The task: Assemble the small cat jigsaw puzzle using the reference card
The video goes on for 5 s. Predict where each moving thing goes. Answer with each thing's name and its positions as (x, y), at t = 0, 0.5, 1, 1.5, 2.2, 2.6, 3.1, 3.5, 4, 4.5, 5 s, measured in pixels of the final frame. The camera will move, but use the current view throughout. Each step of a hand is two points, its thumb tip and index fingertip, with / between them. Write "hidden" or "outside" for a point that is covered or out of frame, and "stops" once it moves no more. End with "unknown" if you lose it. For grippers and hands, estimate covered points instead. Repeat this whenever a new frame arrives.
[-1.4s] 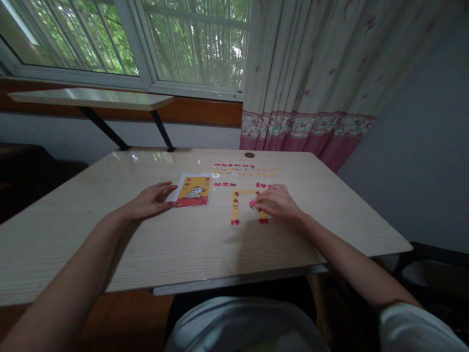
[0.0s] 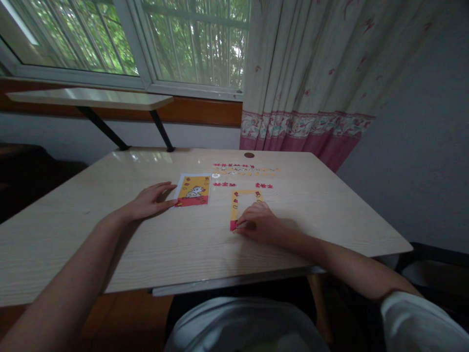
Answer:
red jigsaw corner piece: (232, 185) (232, 185) (232, 185) (232, 185) (232, 185) (232, 185) (233, 186) (252, 207) (246, 204) (245, 205) (244, 206)
left hand: (177, 201)/(175, 187) (209, 220)/(217, 211) (227, 243)/(238, 231) (228, 245)/(237, 232) (227, 244)/(237, 230) (226, 243)/(236, 232) (221, 228)/(230, 221) (234, 209)/(239, 204) (242, 208)/(242, 204) (241, 209)/(242, 204) (238, 213)/(239, 198)
right hand: (236, 232)/(238, 229) (256, 210)/(255, 206) (259, 211)/(256, 201) (259, 211)/(256, 202) (252, 197)/(250, 195) (234, 186)/(233, 184) (235, 189)/(235, 186) (254, 208)/(255, 204) (251, 204)/(252, 201) (249, 205)/(249, 206) (248, 210)/(249, 211)

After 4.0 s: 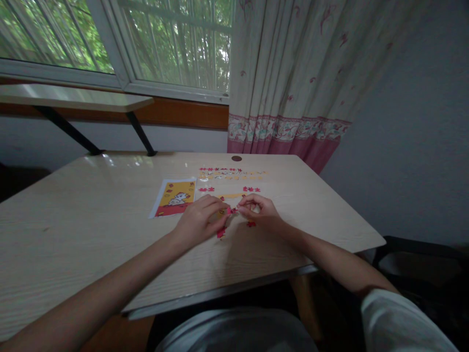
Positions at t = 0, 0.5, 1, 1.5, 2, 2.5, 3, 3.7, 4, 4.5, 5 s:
red jigsaw corner piece: (232, 210) (231, 211) (230, 213) (223, 240) stops
red jigsaw piece: (251, 190) (251, 190) (251, 190) (251, 190) (251, 190) (251, 190) (251, 190) (251, 190) (251, 189) (252, 189) (247, 212)
left hand: (228, 215)/(228, 210) (227, 216)/(228, 210) (224, 219)/(226, 204) (216, 231)/(222, 212) (218, 236)/(222, 212) (217, 236)/(222, 213) (220, 234)/(221, 207) (218, 237)/(221, 207) (218, 237)/(221, 207) (218, 237)/(220, 206) (238, 213)/(241, 215)
right hand: (238, 210)/(239, 206) (235, 211)/(236, 211) (235, 216)/(236, 217) (230, 239)/(230, 240) (230, 241)/(227, 240) (230, 246)/(224, 243) (252, 212)/(248, 197) (257, 195)/(258, 193) (252, 190)/(250, 188) (251, 191)/(251, 190) (246, 211)/(246, 207)

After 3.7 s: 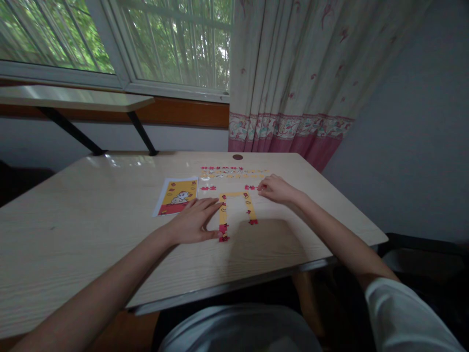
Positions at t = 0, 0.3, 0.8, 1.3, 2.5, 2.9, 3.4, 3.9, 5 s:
red jigsaw piece: (252, 188) (252, 187) (253, 188) (249, 210) (250, 201) (254, 223) (256, 227) stops
left hand: (221, 235)/(223, 205) (221, 235)/(223, 205) (220, 234)/(222, 205) (240, 211)/(243, 213) (235, 201)/(237, 202) (234, 220)/(242, 221) (239, 232)/(251, 230) stops
right hand: (258, 193)/(259, 192) (253, 189)/(252, 186) (253, 189)/(253, 188) (248, 209)/(248, 205) (252, 205)/(252, 200) (257, 226)/(257, 222) (260, 230)/(257, 224) (259, 232)/(255, 228) (257, 227)/(256, 228)

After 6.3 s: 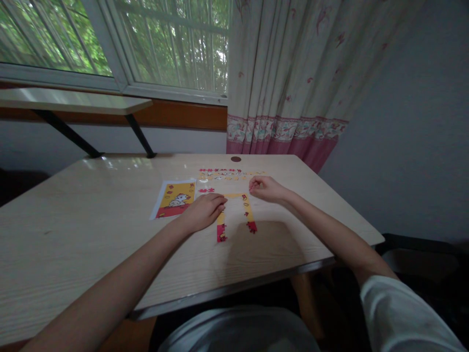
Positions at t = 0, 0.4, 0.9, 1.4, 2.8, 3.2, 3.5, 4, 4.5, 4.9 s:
red jigsaw corner piece: (221, 240) (221, 240) (221, 240) (221, 240) (221, 240) (221, 240) (221, 240) (221, 240) (220, 235) (221, 230)
red jigsaw corner piece: (252, 189) (246, 210) (242, 205) (245, 204) (255, 235) (254, 234) (255, 234) (253, 235) (254, 232) (253, 226)
left hand: (224, 206)/(228, 203) (241, 213)/(242, 216) (238, 206)/(239, 209) (240, 207)/(240, 209) (241, 242)/(252, 239) (243, 241)/(250, 239) (244, 240)/(252, 238) (224, 213)/(229, 207) (224, 219)/(225, 205) (225, 218)/(226, 202)
right hand: (251, 192)/(249, 191) (248, 213)/(245, 206) (247, 209)/(245, 202) (249, 206)/(248, 201) (259, 238)/(257, 233) (259, 237)/(257, 236) (260, 238)/(258, 237) (257, 217)/(255, 217) (247, 223)/(241, 197) (250, 218)/(243, 196)

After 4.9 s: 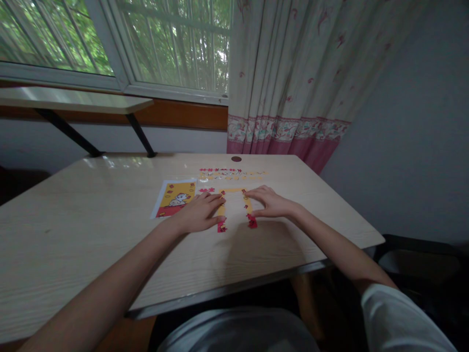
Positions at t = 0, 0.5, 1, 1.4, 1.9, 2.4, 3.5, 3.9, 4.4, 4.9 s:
red jigsaw piece: (257, 190) (257, 190) (257, 190) (257, 190) (257, 190) (257, 190) (258, 194) (258, 193) (240, 203) (238, 200)
left hand: (225, 218)/(226, 201) (225, 222)/(226, 204) (224, 220)/(225, 202) (224, 220)/(225, 202) (213, 205)/(213, 192) (204, 196)/(205, 191) (211, 200)/(211, 197) (216, 201)/(218, 199) (236, 206)/(237, 209) (233, 203)/(235, 206)
right hand: (251, 218)/(243, 196) (254, 227)/(245, 204) (251, 227)/(241, 206) (249, 224)/(243, 199) (256, 203)/(252, 191) (261, 193)/(259, 186) (259, 194)/(259, 192) (258, 194)/(257, 191) (241, 202)/(241, 198) (244, 199)/(240, 194)

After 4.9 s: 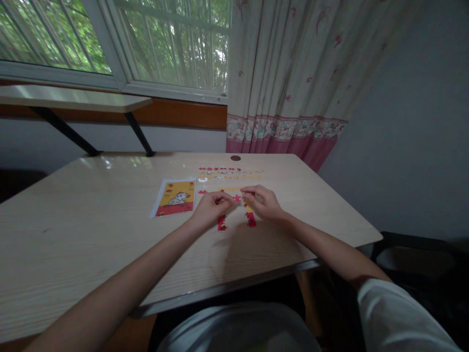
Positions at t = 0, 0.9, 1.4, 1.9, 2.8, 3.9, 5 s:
red jigsaw piece: (237, 198) (230, 223) stops
red jigsaw piece: (202, 193) hidden hidden hidden (203, 192) (234, 200) (239, 215)
left hand: (233, 202)/(235, 205) (222, 219)/(226, 207) (225, 221)/(224, 208) (226, 223)/(224, 209) (201, 193)/(203, 192) (232, 199)/(230, 198) (221, 202)/(221, 197)
right hand: (244, 197)/(239, 193) (235, 226)/(234, 223) (237, 228)/(234, 226) (235, 231)/(235, 230) (251, 199)/(251, 200) (241, 203)/(240, 199) (245, 215)/(246, 214)

